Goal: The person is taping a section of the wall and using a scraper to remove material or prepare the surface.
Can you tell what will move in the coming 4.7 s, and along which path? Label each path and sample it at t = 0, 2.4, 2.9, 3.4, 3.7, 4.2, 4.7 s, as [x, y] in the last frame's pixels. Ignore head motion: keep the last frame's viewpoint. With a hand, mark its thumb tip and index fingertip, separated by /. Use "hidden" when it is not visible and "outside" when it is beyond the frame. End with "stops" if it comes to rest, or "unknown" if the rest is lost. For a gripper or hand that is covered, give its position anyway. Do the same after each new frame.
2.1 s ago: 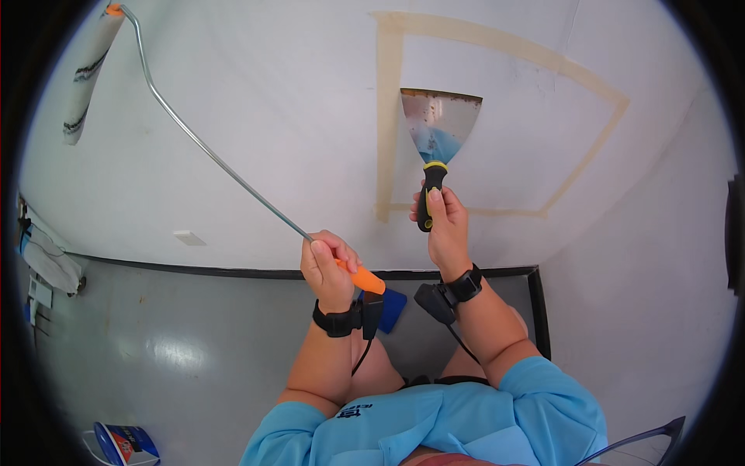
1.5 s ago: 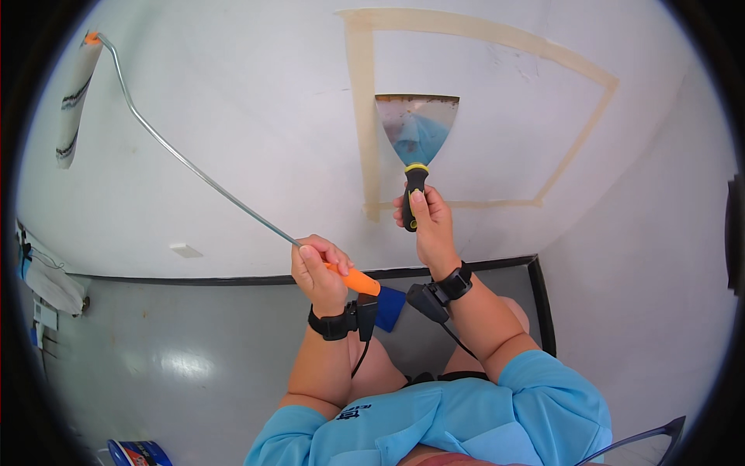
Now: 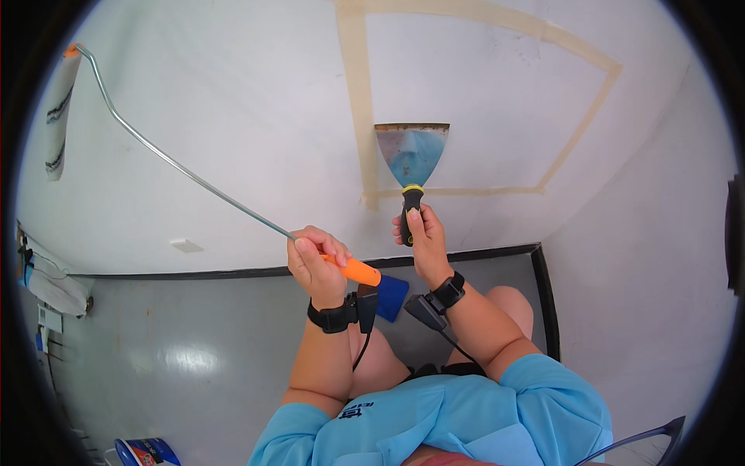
metal scraper with black and yellow handle: hidden [410, 200] [409, 212] [409, 218] [408, 224] [407, 231] [444, 191]

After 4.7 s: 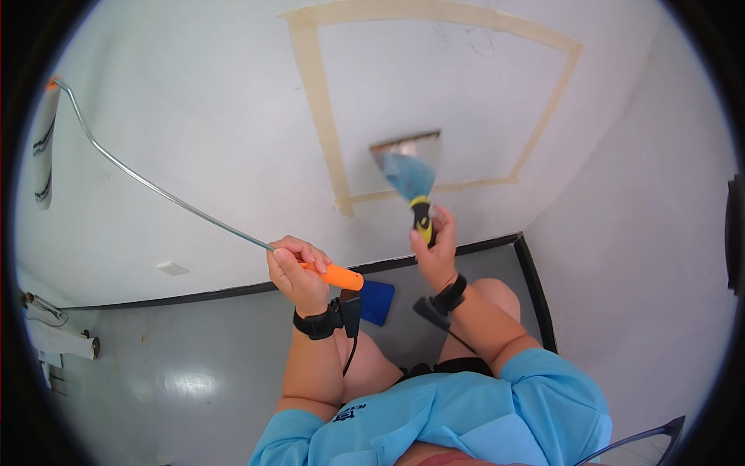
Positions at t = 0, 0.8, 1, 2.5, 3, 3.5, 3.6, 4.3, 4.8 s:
metal scraper with black and yellow handle: [417, 191] [456, 106] [459, 109] [445, 133] [441, 135] [434, 143] [433, 146] [415, 150] [409, 156]
paint roller with orange handle: [156, 191] [154, 200] [154, 201] hidden hidden hidden [168, 162] [147, 178] [160, 158]
right hand: [415, 230]/[427, 209] [440, 174]/[461, 137] [441, 176]/[462, 141] [429, 196]/[448, 164] [426, 196]/[444, 166] [418, 203]/[436, 174] [416, 205]/[435, 177] [409, 203]/[419, 178] [405, 211]/[415, 185]

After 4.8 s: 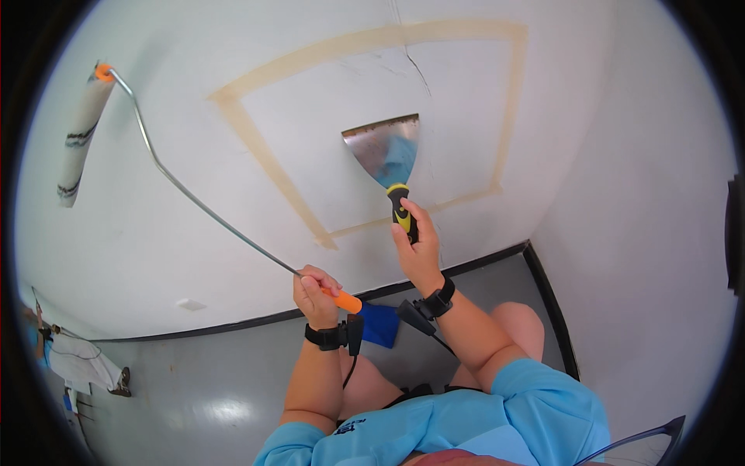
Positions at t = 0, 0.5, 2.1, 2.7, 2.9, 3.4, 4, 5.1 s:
metal scraper with black and yellow handle: [395, 179] [400, 189] [404, 211] [404, 216] [405, 213] [407, 219] [406, 226] [410, 239]
paint roller with orange handle: [189, 193] [196, 187] [210, 167] stops
right hand: [397, 227]/[403, 204] [399, 236]/[408, 212] [400, 253]/[410, 230] [402, 255]/[415, 235] [402, 252]/[415, 229] [404, 254]/[415, 233] [404, 261]/[414, 240] [408, 271]/[417, 250]

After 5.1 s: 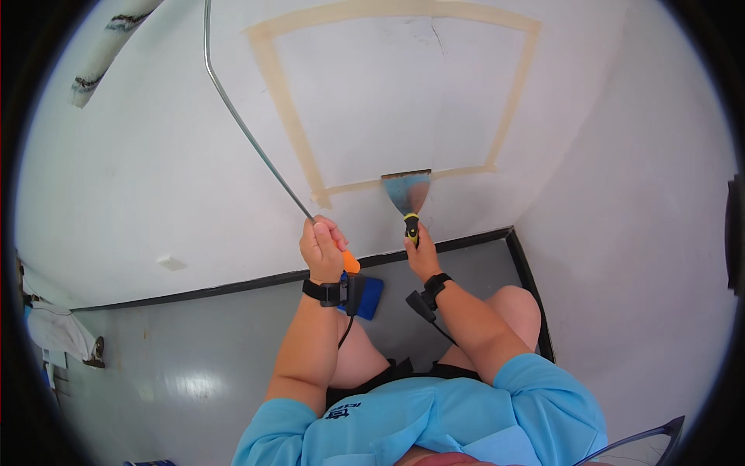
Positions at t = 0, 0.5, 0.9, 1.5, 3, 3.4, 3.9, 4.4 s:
metal scraper with black and yellow handle: [410, 210] [421, 202] [464, 97] [462, 94] [465, 88] [462, 93] [462, 104] [459, 120]
paint roller with orange handle: [231, 107] [231, 111] [206, 129] [207, 132] [217, 119] [221, 111] [221, 104] [220, 98]
right hand: [406, 240]/[415, 221] [414, 236]/[426, 216] [459, 144]/[477, 117] [456, 141]/[475, 113] [459, 136]/[476, 111] [456, 142]/[476, 112] [454, 149]/[472, 126] [452, 162]/[469, 138]

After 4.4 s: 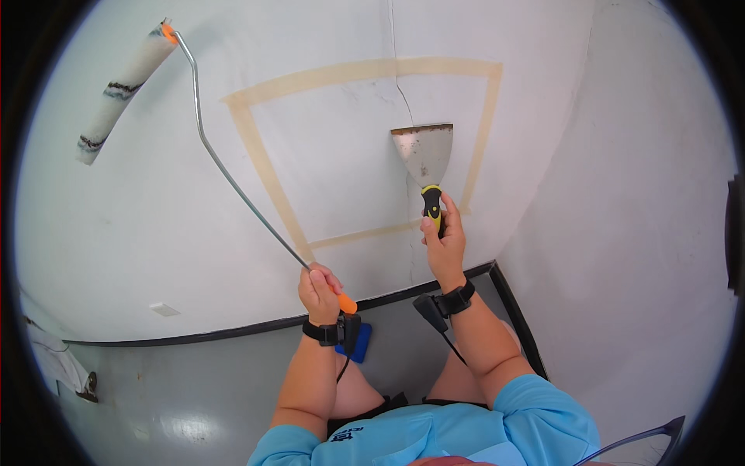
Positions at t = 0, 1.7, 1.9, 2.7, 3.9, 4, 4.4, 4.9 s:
metal scraper with black and yellow handle: [430, 181] [427, 198] [426, 198] [429, 206] [424, 218] [423, 219] [420, 228] [417, 239]
left hand: [312, 269]/[328, 276] [313, 274]/[327, 280] [312, 275]/[327, 280] [312, 274]/[327, 280] [313, 271]/[326, 277] [313, 271]/[327, 277] [312, 265]/[324, 272] [336, 262]/[336, 253]
right hand: [426, 219]/[440, 195] [423, 232]/[432, 213] [423, 233]/[432, 213] [422, 236]/[430, 219] [417, 245]/[426, 229] [418, 247]/[426, 231] [416, 255]/[425, 241] [418, 265]/[425, 251]

